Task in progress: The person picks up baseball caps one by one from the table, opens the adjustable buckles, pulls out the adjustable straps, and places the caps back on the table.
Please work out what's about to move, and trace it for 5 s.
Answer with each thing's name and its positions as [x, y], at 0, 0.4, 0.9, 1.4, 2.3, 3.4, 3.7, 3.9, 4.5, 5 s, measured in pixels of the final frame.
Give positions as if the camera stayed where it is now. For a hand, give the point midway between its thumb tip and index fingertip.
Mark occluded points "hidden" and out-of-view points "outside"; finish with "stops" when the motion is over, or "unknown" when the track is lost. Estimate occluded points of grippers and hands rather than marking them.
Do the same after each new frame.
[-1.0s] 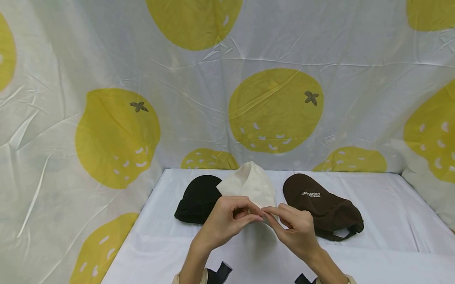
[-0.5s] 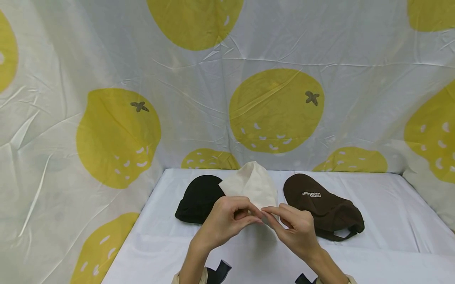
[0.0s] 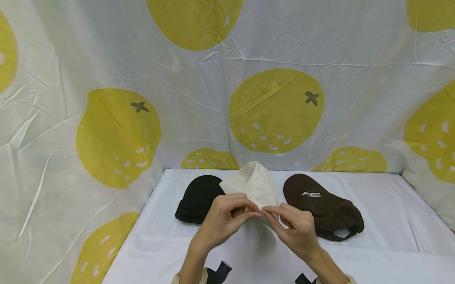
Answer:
left hand: [256, 218] [257, 216] [259, 217] [249, 207] [240, 197] [237, 194] [221, 186] [194, 180] [200, 178] [202, 179]

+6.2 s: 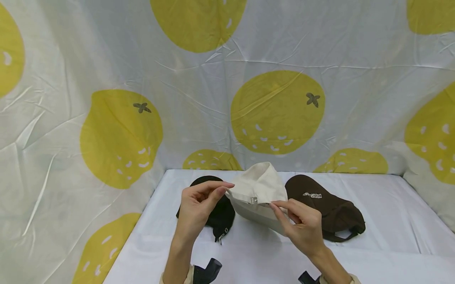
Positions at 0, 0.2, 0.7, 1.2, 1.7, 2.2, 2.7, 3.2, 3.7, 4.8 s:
cream baseball cap: [257, 196] [258, 196] [262, 197] [264, 196] [269, 197] [268, 199] [268, 199] [269, 204] [270, 209] [271, 225]
left hand: [223, 189] [224, 188] [234, 194] [246, 198] [254, 195] [255, 195] [254, 192] [250, 189] [256, 193] [262, 201]
right hand: [267, 207] [271, 206] [274, 204] [277, 200] [281, 197] [278, 199] [277, 201] [274, 203] [279, 200] [284, 203]

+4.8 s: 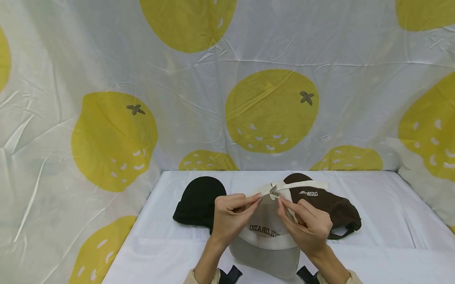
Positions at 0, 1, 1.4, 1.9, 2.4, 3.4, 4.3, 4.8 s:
cream baseball cap: [265, 224] [269, 225] [262, 223] [265, 223] [262, 222] [260, 217] [257, 213] [263, 212]
left hand: [256, 200] [254, 200] [235, 188] [234, 190] [231, 187] [226, 187] [227, 192] [232, 205]
right hand: [278, 202] [289, 197] [291, 194] [298, 191] [297, 189] [292, 187] [289, 201] [295, 202]

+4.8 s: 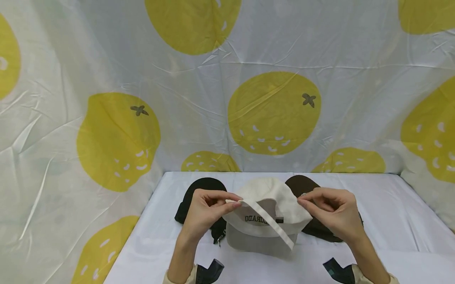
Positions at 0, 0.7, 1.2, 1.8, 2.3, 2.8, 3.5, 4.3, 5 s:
cream baseball cap: [265, 212] [270, 215] [273, 219] [271, 221] [268, 231] [266, 234] [267, 237] [264, 242] [261, 210]
left hand: [235, 205] [242, 231] [246, 247] [246, 249] [241, 204] [249, 208] [250, 209] [250, 210] [248, 182]
right hand: [297, 203] [289, 190] [283, 196] [279, 201] [278, 205] [276, 212] [273, 207] [266, 216] [262, 184]

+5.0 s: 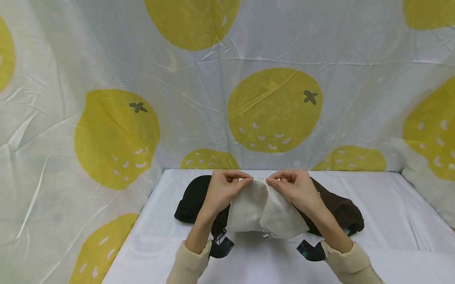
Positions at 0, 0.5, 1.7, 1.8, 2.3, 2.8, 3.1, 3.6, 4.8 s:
cream baseball cap: [262, 210] [255, 201] [260, 206] stops
brown baseball cap: [333, 207] [333, 207] [333, 207] [333, 207] [333, 207] [336, 206] [336, 204] [371, 207] [338, 196]
left hand: [249, 180] [245, 189] [289, 220] [296, 216] [325, 213] [323, 215] [322, 213] [318, 202] [277, 186]
right hand: [262, 182] [258, 188] [326, 217] [334, 213] [350, 206] [347, 208] [346, 211] [355, 203] [330, 195]

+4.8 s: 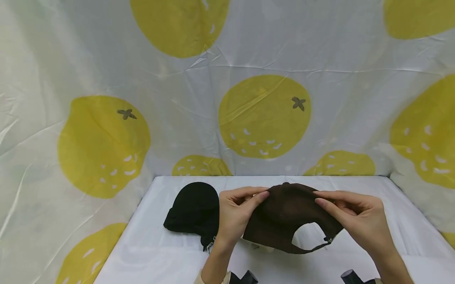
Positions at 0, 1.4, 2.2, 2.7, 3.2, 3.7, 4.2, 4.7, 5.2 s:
brown baseball cap: [291, 213] [271, 203] [270, 204] [271, 206] [275, 212] [285, 219] [313, 243] [297, 245] [289, 252]
left hand: [263, 194] [233, 183] [231, 183] [229, 184] [235, 188] [247, 195] [263, 207] [279, 209] [286, 216]
right hand: [316, 202] [324, 214] [320, 215] [319, 216] [325, 222] [340, 220] [339, 213] [311, 223] [296, 231]

